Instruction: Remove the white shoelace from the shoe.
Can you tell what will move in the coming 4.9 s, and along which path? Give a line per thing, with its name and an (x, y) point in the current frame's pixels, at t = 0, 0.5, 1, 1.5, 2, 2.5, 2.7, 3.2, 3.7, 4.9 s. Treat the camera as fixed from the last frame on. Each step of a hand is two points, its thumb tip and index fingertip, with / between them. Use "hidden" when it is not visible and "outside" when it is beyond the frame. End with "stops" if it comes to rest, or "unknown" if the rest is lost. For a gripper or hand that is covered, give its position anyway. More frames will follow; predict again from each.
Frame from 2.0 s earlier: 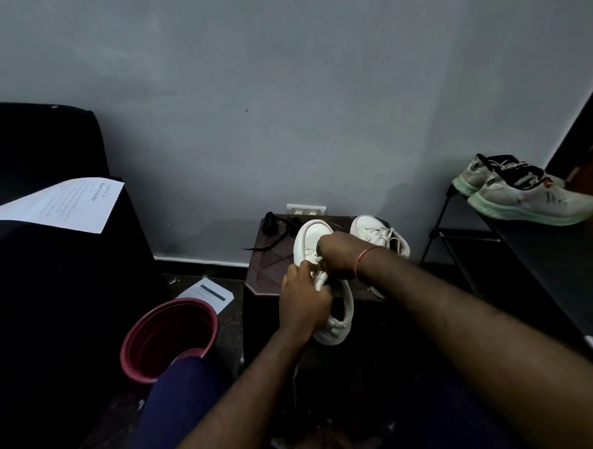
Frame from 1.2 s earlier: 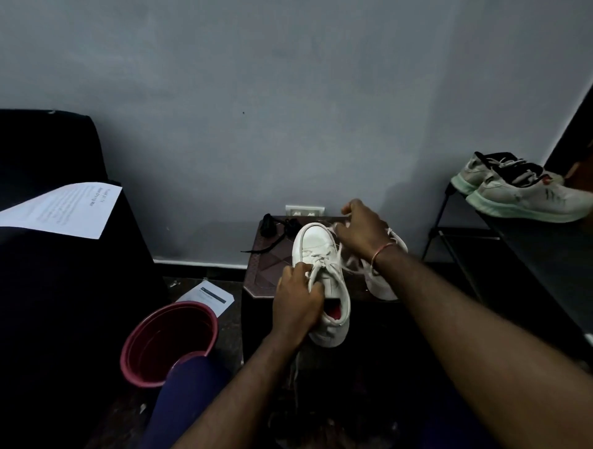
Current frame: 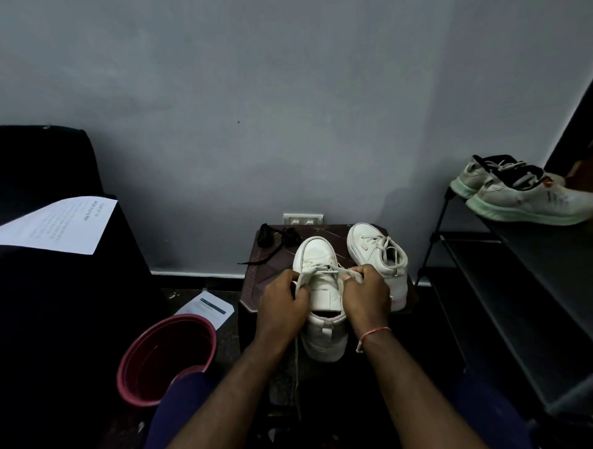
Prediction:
white shoelace: (322, 269) (337, 270) (324, 264) (334, 269) (338, 266) (321, 267) (336, 270) (311, 256) (333, 274) (305, 260)
left hand: (307, 278)/(305, 284) (333, 268)/(328, 258) (310, 254)/(308, 251) (329, 263)/(330, 259) (337, 264)/(335, 259) (308, 254)/(304, 245) (334, 268)/(333, 254) (290, 242)/(294, 243) (324, 268)/(321, 265) (283, 223)/(284, 222)
right hand: (344, 273)/(346, 273) (344, 273)/(348, 274) (344, 275)/(346, 273) (345, 275)/(341, 270) (345, 273)/(339, 270) (348, 277)/(344, 275) (345, 276)/(341, 274) (340, 276)/(338, 267) stops

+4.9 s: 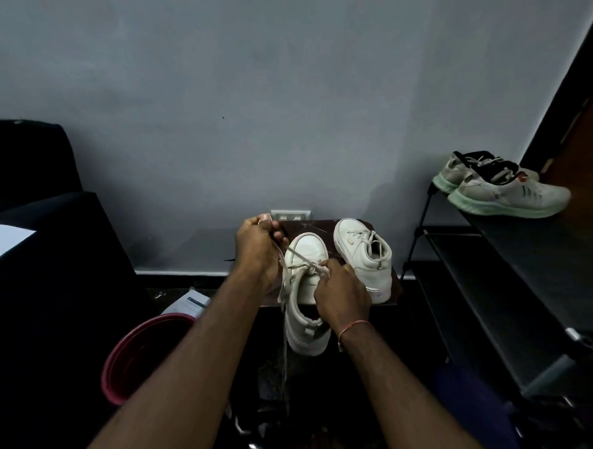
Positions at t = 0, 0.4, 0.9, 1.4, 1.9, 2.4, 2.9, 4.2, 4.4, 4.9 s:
white shoelace: (292, 254) (319, 269) (318, 268) (312, 264) (309, 269) (305, 263) (311, 257) (311, 246) (310, 256) (312, 246)
left hand: (269, 217)/(271, 216) (313, 267)/(310, 263) (313, 269)/(312, 268) (300, 247)/(303, 248) (312, 275)/(307, 268) (297, 265)/(300, 264) (296, 260)/(295, 264) (296, 265)/(295, 270) stops
right hand: (326, 274)/(321, 262) (324, 272)/(330, 265) (322, 276)/(326, 267) (328, 282)/(328, 269) (325, 275)/(328, 268) (331, 274)/(320, 256) (334, 249)/(332, 252) (326, 227)/(322, 230) (313, 228)/(310, 230) (326, 223)/(322, 229)

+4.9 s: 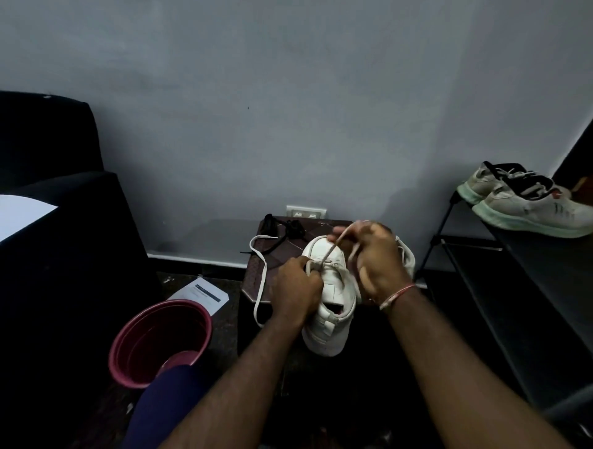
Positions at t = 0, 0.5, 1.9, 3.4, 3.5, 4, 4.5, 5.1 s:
white shoelace: (335, 247) (317, 267) (350, 261) (267, 267) (267, 264) (297, 280) (268, 264) (270, 254)
left hand: (317, 265)/(314, 268) (318, 270)/(317, 271) (320, 273)/(314, 258) (331, 259)/(336, 250) (328, 261)/(337, 257) (317, 236)/(313, 242) (339, 259)/(341, 258) (337, 257)/(339, 258)
right hand: (351, 225)/(347, 231) (327, 258)/(323, 254) (382, 187)/(379, 196) (337, 293)/(332, 289) (341, 294)/(335, 289) (343, 292)/(338, 280) stops

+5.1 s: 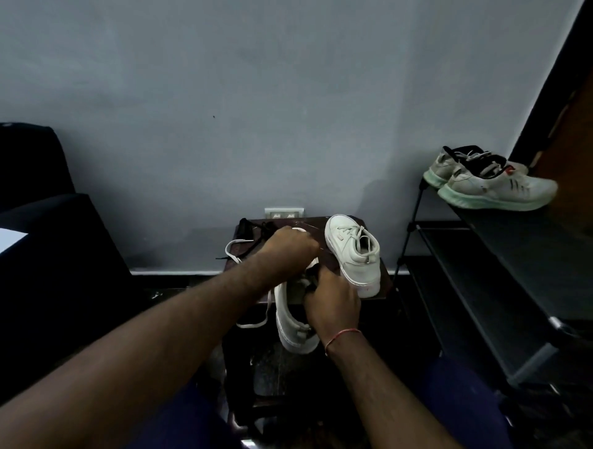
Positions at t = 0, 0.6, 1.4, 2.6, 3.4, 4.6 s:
white shoelace: (239, 256) (236, 256) (236, 256) (239, 259) (269, 293) (251, 270)
left hand: (305, 252)/(308, 253) (307, 253)/(309, 252) (309, 253)/(310, 253) (303, 254)/(300, 250) (282, 239)/(279, 227) (289, 295)/(299, 265)
right hand: (313, 284)/(310, 274) (310, 281)/(310, 275) (311, 279)/(309, 270) (309, 280)/(308, 275) (312, 281)/(309, 274) (290, 256)/(286, 248)

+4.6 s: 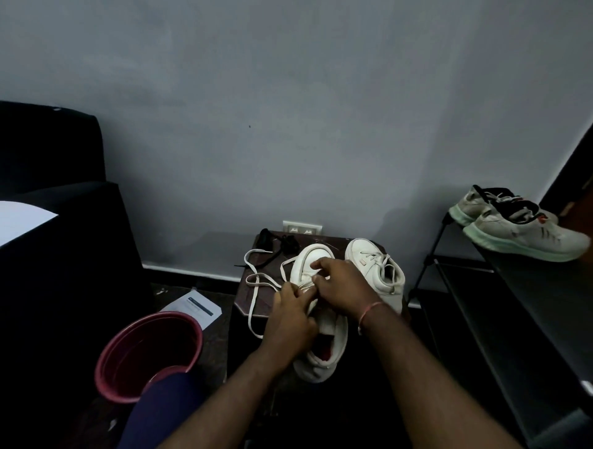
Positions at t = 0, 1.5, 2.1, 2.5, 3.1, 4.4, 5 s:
white shoelace: (271, 283) (299, 267) (345, 270) (345, 302) (341, 299) (303, 275) (317, 270)
left hand: (307, 314)/(320, 285) (309, 307)/(303, 269) (308, 297)/(313, 279) (310, 297)/(313, 277) (313, 307)/(310, 270) (311, 311)/(306, 283) (315, 308)/(306, 275)
right hand: (313, 274)/(309, 265) (295, 269)/(303, 275) (373, 225)/(378, 249) (339, 269)/(335, 268) (315, 277)/(314, 272) (312, 273)/(287, 245) (316, 238)/(316, 246)

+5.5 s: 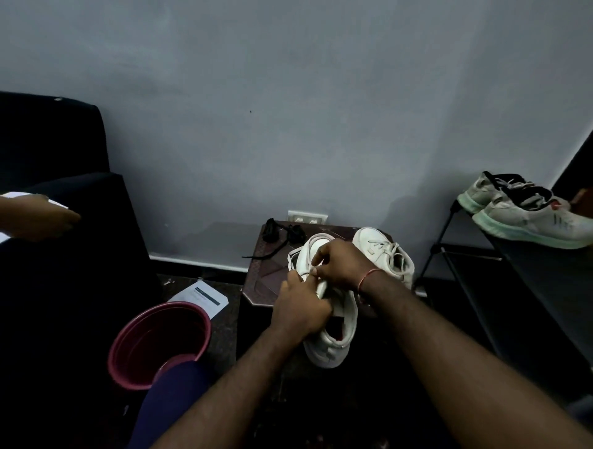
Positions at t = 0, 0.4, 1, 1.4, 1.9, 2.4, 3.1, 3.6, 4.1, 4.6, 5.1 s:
white sneaker: (330, 302) (328, 300) (328, 302) (328, 301) (327, 303) (314, 300) (308, 297) stops
white shoelace: (309, 269) (335, 233) (313, 257) (313, 254) (331, 240) (360, 271) (371, 256) (328, 284) (338, 275) (337, 257) (333, 267)
left hand: (324, 299)/(317, 275) (325, 298)/(314, 264) (325, 300)/(316, 266) (324, 297)/(317, 269) (319, 287)/(316, 276) (306, 270)/(296, 272) (360, 272)/(367, 280) (329, 263)/(325, 266) (330, 270)/(333, 268) (330, 279)/(328, 266) (329, 277)/(331, 266)
right hand: (312, 271)/(312, 265) (346, 199)/(351, 190) (309, 243)/(315, 255) (311, 262)/(323, 273) (361, 205)/(352, 212) (363, 233)/(351, 238) (396, 193)/(379, 205) (365, 223)/(355, 245) (347, 267)/(349, 300) (348, 201)/(336, 215) (331, 260)/(335, 297)

